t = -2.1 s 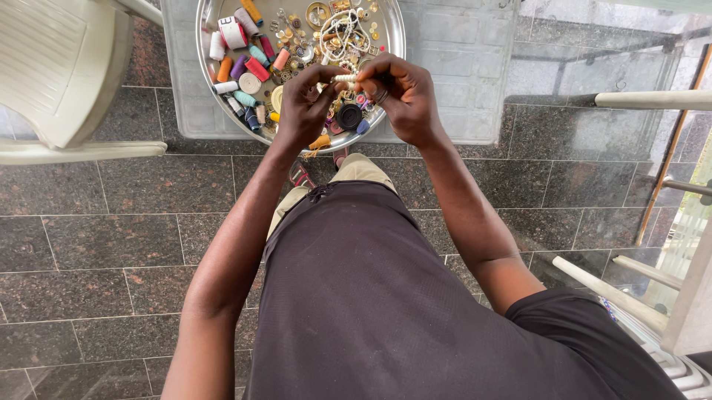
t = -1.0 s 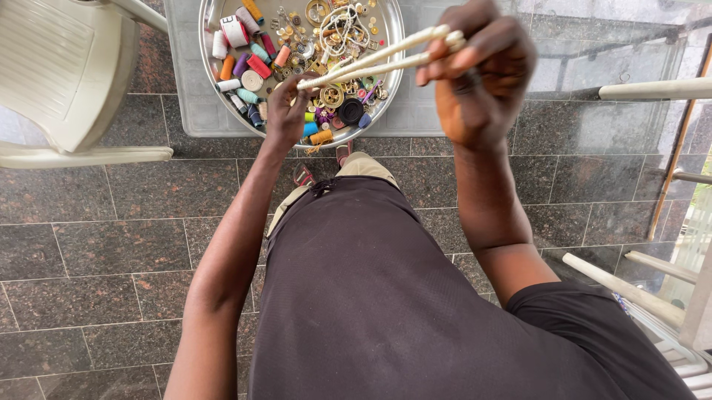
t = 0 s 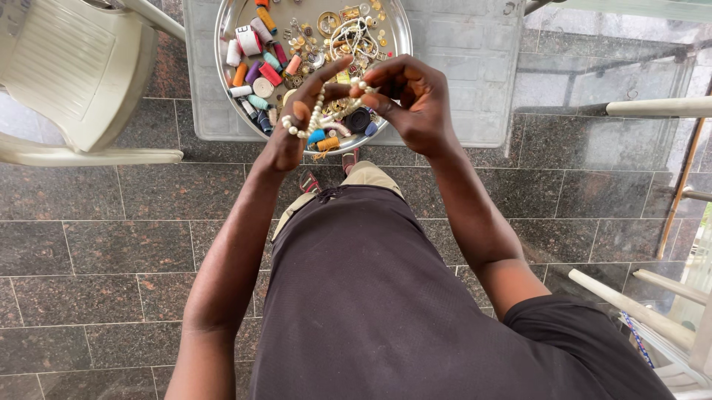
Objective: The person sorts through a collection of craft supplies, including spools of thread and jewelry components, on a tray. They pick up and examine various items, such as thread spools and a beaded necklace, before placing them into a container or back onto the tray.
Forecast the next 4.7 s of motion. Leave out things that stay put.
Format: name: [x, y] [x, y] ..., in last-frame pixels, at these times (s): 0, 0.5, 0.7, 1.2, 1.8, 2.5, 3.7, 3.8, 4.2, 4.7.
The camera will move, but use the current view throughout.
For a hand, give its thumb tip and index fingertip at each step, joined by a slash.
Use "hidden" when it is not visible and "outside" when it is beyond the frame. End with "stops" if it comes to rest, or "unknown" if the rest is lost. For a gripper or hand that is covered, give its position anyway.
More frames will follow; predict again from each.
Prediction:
white pearl bead necklace: [319, 106] [322, 79] [321, 70] [325, 89] [374, 101] [337, 91] [364, 100] [360, 98] [318, 70] [309, 89]
left hand: [296, 115]/[345, 60] [279, 54]/[353, 64] [278, 41]/[350, 50] [295, 40]/[287, 19] [334, 102]/[355, 105] [338, 104]/[342, 104] [367, 100]/[374, 106] [359, 89]/[362, 106] [249, 37]/[263, 50] [215, 78]/[228, 80]
right hand: [367, 99]/[370, 79] [365, 89]/[351, 72] [336, 143]/[333, 107] [361, 114]/[336, 117] [385, 85]/[354, 79] [374, 91]/[349, 86] [346, 120]/[339, 99] [345, 110]/[337, 106] [375, 101]/[371, 105] [395, 95]/[390, 95]

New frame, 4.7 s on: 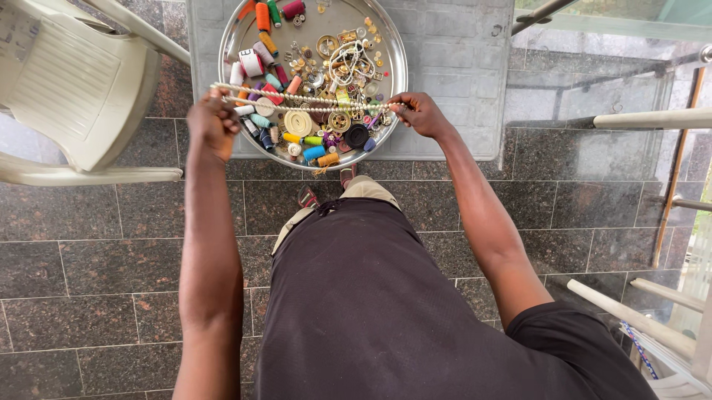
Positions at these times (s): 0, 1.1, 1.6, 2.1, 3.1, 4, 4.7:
white pearl bead necklace: [306, 103] [346, 125] [320, 125] [336, 182] [398, 257] [397, 326] [339, 379]
left hand: [215, 93]/[228, 94] [360, 128]/[348, 135] [298, 132]/[287, 121] [331, 164]/[347, 158] [385, 245]/[392, 232] [377, 321]/[381, 295] [316, 369]/[324, 351]
right hand: [389, 108]/[385, 108] [341, 157]/[333, 140] [355, 136]/[345, 141] [341, 184]/[342, 190] [428, 262]/[421, 248] [436, 324]/[429, 331] [381, 381]/[384, 387]

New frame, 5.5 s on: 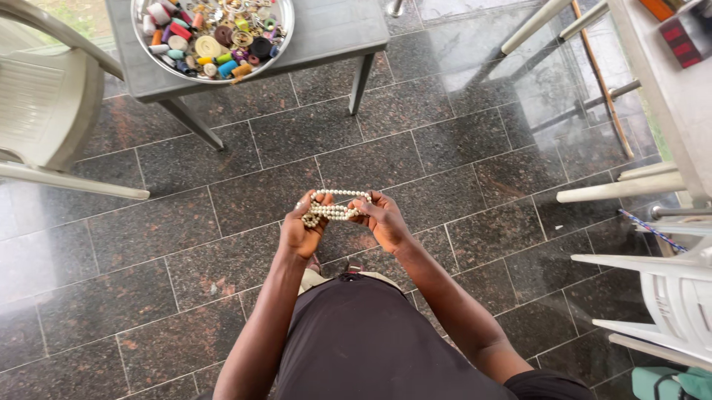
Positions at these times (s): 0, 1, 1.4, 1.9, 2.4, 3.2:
white pearl bead necklace: [333, 208] [363, 241] [361, 237] [385, 233] [442, 242] [504, 253]
left hand: [305, 200]/[313, 191] [335, 239]/[338, 223] [339, 225]/[346, 214] [380, 212]/[387, 207] [449, 218]/[458, 224] [517, 220]/[505, 236]
right hand: [360, 201]/[360, 204] [401, 230]/[399, 222] [398, 238]/[397, 228] [405, 246]/[405, 239] [459, 249]/[450, 250] [511, 256]/[505, 252]

